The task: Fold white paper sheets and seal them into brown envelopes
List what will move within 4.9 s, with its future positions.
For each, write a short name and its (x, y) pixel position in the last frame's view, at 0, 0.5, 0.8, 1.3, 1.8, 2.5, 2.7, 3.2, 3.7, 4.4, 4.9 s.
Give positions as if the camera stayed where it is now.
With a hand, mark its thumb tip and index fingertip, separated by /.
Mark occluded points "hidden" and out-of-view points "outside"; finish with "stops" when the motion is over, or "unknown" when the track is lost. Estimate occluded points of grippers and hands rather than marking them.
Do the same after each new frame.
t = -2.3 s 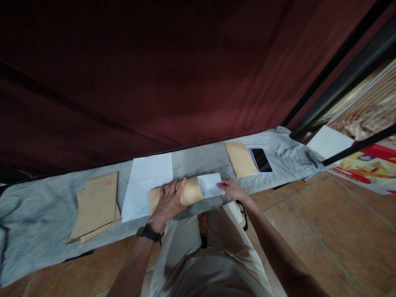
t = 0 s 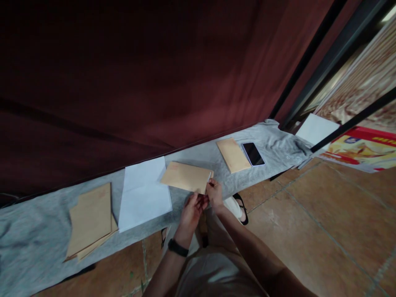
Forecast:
brown envelope: (186, 177) (189, 178) (192, 172) stops
left hand: (199, 193)/(199, 196) (201, 191)/(198, 190) (200, 190)/(198, 187) (190, 188)/(188, 183) (192, 193)/(191, 183) (191, 195)/(198, 190) (192, 196)/(198, 191) (192, 196)/(198, 192) (192, 195)/(196, 192) (195, 198)/(197, 190) (195, 198)/(197, 191)
right hand: (205, 181)/(203, 185) (206, 184)/(203, 183) (213, 180)/(216, 177) (209, 185)/(208, 182) (208, 189)/(204, 182) (205, 189)/(201, 187) (205, 189)/(200, 186) (205, 189)/(201, 185) (205, 188)/(201, 186) (206, 192)/(202, 188) (205, 191)/(199, 190)

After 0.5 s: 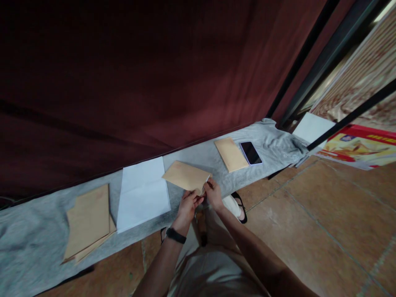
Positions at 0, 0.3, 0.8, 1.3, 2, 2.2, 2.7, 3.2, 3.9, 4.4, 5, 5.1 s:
left hand: (199, 190)/(196, 189) (198, 189)/(196, 187) (188, 187)/(187, 183) (190, 192)/(190, 183) (190, 195)/(196, 189) (190, 196)/(197, 191) (191, 195)/(197, 191) (191, 195)/(194, 191) (193, 198)/(196, 190) (193, 198)/(196, 191) (190, 196)/(193, 192) (190, 195)/(193, 193)
right hand: (204, 183)/(202, 182) (211, 179)/(214, 176) (207, 184)/(207, 181) (206, 188)/(202, 182) (204, 188)/(200, 186) (203, 188)/(199, 185) (203, 188)/(199, 185) (203, 188)/(200, 185) (205, 191)/(200, 187) (203, 191)/(198, 189) (204, 188)/(202, 188) (205, 187)/(203, 188)

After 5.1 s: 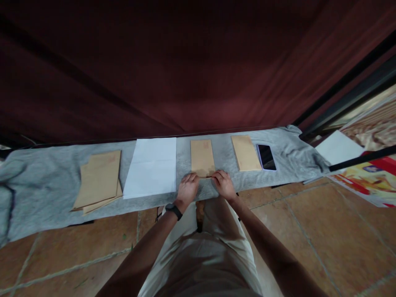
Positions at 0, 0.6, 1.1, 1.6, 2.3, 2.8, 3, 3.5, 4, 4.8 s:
left hand: (197, 182)/(200, 180) (197, 179)/(199, 178) (202, 187)/(205, 178) (202, 192)/(203, 181) (201, 191)/(203, 178) (201, 190)/(198, 179) (201, 190)/(200, 179) (208, 187)/(208, 176) (200, 190)/(200, 178) (201, 191)/(200, 178)
right hand: (213, 178)/(211, 178) (212, 177)/(212, 176) (213, 176)/(212, 176) (197, 189)/(194, 179) (202, 189)/(203, 177) (208, 189)/(210, 177) (210, 188)/(211, 177) (212, 188)/(211, 177) (205, 187)/(205, 176) (204, 188)/(205, 176)

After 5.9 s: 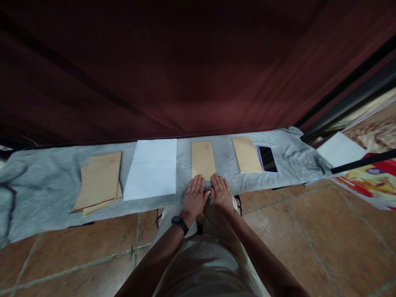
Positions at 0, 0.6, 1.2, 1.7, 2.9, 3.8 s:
left hand: (208, 192)/(203, 179) (199, 192)/(198, 180) (198, 188)/(197, 177) unknown
right hand: (212, 189)/(211, 178) (203, 191)/(202, 180) (209, 191)/(208, 179) (209, 189)/(208, 178) (211, 182)/(206, 185) (205, 195)/(201, 184)

